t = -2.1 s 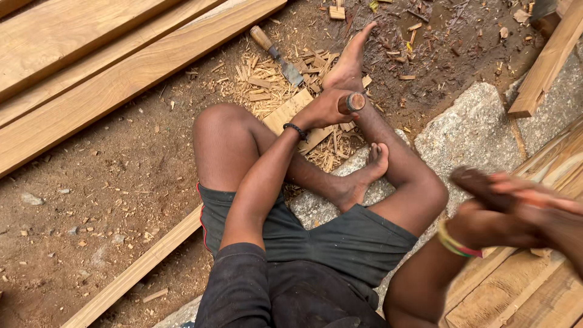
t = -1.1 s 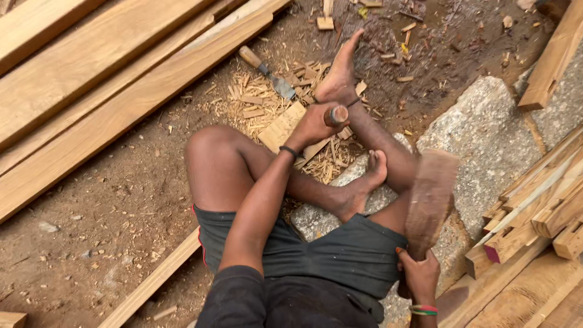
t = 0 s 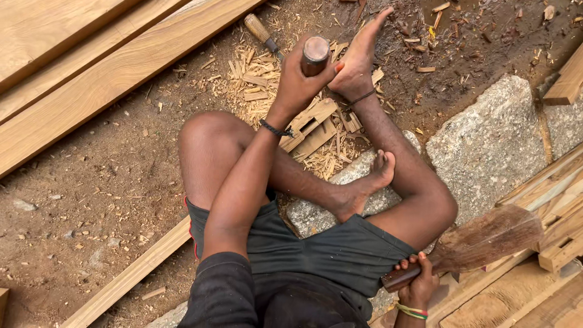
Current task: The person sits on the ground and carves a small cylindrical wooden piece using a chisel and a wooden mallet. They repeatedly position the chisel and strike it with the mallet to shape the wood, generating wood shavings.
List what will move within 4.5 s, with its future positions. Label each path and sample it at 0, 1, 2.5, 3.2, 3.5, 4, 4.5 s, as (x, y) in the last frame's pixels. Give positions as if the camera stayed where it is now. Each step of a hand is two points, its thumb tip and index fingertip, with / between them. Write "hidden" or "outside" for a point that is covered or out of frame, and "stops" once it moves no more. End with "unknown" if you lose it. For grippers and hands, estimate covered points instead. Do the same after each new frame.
wooden mallet: (474, 244) (447, 242) (428, 91) (408, 104) (386, 112) (383, 127) (414, 172)
narrow chisel with brown handle and green collar: (312, 62) (305, 62) (350, 89) (342, 100) (340, 107) (335, 115) (330, 112)
left hand: (340, 67)/(326, 55) (327, 57)/(317, 53) (364, 105)/(360, 81) (359, 114)/(353, 90) (360, 122)/(357, 96) (351, 130)/(348, 104) (349, 127)/(347, 103)
right hand: (422, 256)/(420, 257) (430, 244)/(428, 246) (439, 168)/(466, 162) (430, 185)/(460, 176) (416, 179)/(442, 165) (412, 187)/(436, 173) (415, 238)/(437, 229)

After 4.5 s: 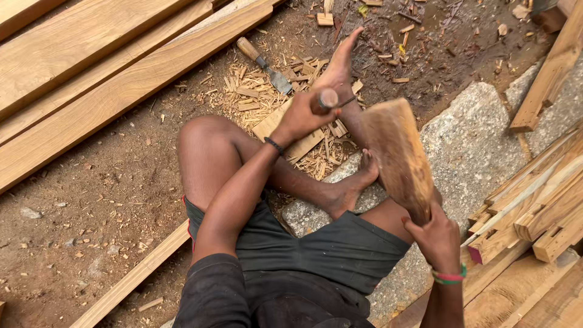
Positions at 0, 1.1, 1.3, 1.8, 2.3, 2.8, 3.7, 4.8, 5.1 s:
wooden mallet: (402, 159) (437, 195) (430, 191) (426, 204) (429, 189) (419, 192) (423, 198) stops
narrow chisel with brown handle and green collar: (322, 103) (232, 77) stops
wide chisel with pale wooden handle: (262, 64) (262, 64) (262, 64) (271, 57) (274, 2) (343, 108) (345, 117) stops
left hand: (340, 115)/(337, 94) (262, 37)/(242, 28) (270, 42)/(254, 31) (266, 43)/(241, 41) (277, 9)/outside (353, 124)/(348, 114) (346, 131)/(347, 123) stops
right hand: (406, 220)/(426, 211) (406, 229)/(406, 234) (399, 224)/(401, 231) (396, 239)/(398, 244) (400, 227)/(402, 231) (398, 228)/(408, 232) (400, 232)/(414, 236) (399, 230)/(413, 234) (398, 232)/(410, 239)

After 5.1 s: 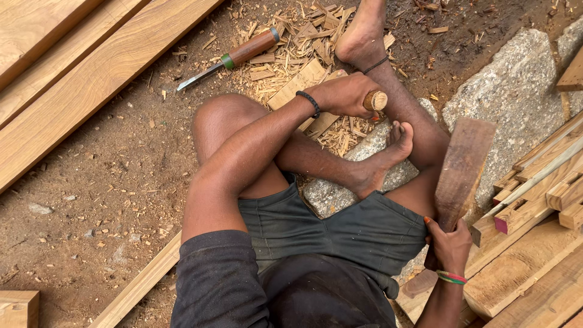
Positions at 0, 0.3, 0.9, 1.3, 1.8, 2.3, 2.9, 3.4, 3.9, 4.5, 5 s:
wooden mallet: (460, 178) (495, 168) (543, 165) (389, 112) (440, 134) (413, 135) (392, 120) (401, 105) (429, 109) (372, 111) (361, 105)
wide chisel with pale wooden handle: (373, 101) (371, 105) (367, 104) (369, 98) (371, 90) (376, 92) (355, 100) (351, 96) (351, 99) hidden hidden
left hand: (376, 119)/(372, 107) (374, 123)/(375, 106) (371, 122)/(373, 109) (364, 118)/(374, 93) (371, 106)/(369, 100) (373, 112)/(377, 104) (367, 116)/(370, 98) (360, 117)/(366, 97) (364, 122)/(373, 95) (345, 115)/(348, 100) (333, 116)/(332, 100)
right hand: (428, 219)/(440, 225) (433, 209)/(434, 221) (451, 191)/(464, 194) (381, 169)/(401, 173) (395, 189)/(402, 190) (383, 191)/(393, 191) (385, 173)/(403, 166) (391, 163)/(409, 162) (399, 164)/(422, 149) (393, 162)/(430, 132) (378, 166)/(405, 150)

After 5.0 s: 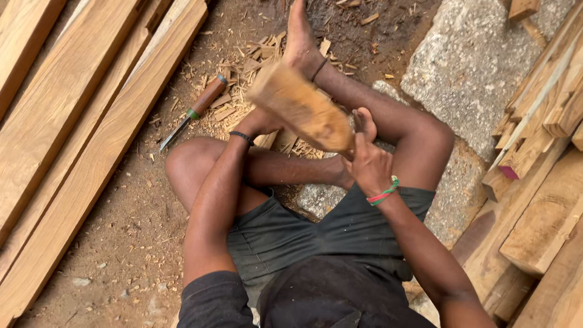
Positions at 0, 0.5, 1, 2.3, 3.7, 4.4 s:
wooden mallet: (305, 111) (342, 117) (448, 130) (360, 96) (293, 96) (308, 97)
wide chisel with pale wooden handle: hidden (277, 101) (273, 90) (303, 99) hidden (283, 108)
left hand: (296, 128)/(293, 114) (295, 102)/(287, 104) (293, 96)/(280, 96) (311, 110)/(308, 96) (298, 117)/(298, 100) (290, 120)/(288, 100)
right hand: (341, 160)/(359, 138) (344, 170)/(354, 159) (369, 155)/(385, 143) (345, 150)/(388, 124) (330, 132)/(351, 94) (331, 145)/(357, 104)

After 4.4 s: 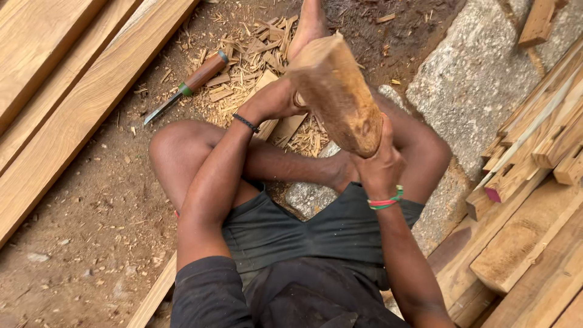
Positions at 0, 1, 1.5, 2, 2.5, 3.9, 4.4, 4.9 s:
wooden mallet: (339, 96) (341, 129) (319, 93) (319, 93) (319, 93) (341, 125) (351, 132) (538, 126)
wide chisel with pale wooden handle: (300, 98) (267, 54) (277, 47) (285, 60) (276, 51) (271, 83) (260, 85) (281, 85)
left hand: (305, 112)/(305, 90) (288, 51)/(274, 52) (299, 44)/(278, 41) (283, 66)/(283, 44) (298, 52)/(279, 43) (297, 79)/(287, 73) (286, 76)/(278, 83) (302, 70)/(293, 74)
right hand: (348, 146)/(384, 108) (350, 163)/(364, 139) (303, 110)/(299, 101) (287, 121)/(282, 113) (312, 128)/(310, 117) (349, 152)/(362, 136) (356, 154)/(355, 151) (433, 196)/(429, 134)

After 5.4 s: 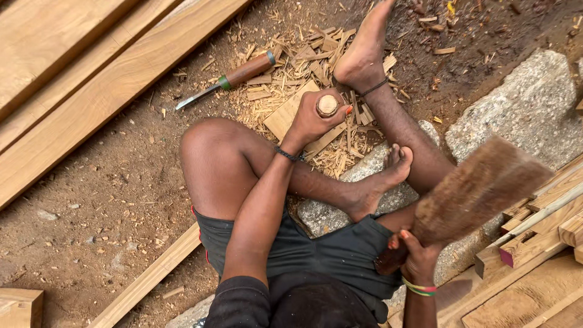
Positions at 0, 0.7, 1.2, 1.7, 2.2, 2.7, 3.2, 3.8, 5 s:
wooden mallet: (469, 199) (448, 221) (446, 220) (443, 221) (441, 221) (439, 217) (437, 215) (434, 212) (477, 100)
left hand: (350, 108)/(342, 108) (344, 114)/(335, 115) (343, 115)/(333, 117) (341, 115)/(331, 117) (350, 123)/(340, 123) (343, 114)/(335, 117) (345, 114)/(338, 116) (339, 107)/(333, 109) (351, 107)/(341, 107)
right hand: (404, 230)/(409, 226) (416, 254)/(440, 245) (415, 254)/(435, 249) (415, 255)/(437, 245) (414, 253)/(435, 242) (414, 253)/(433, 242) (414, 251)/(441, 235) (413, 248)/(443, 226) (450, 162)/(529, 126)

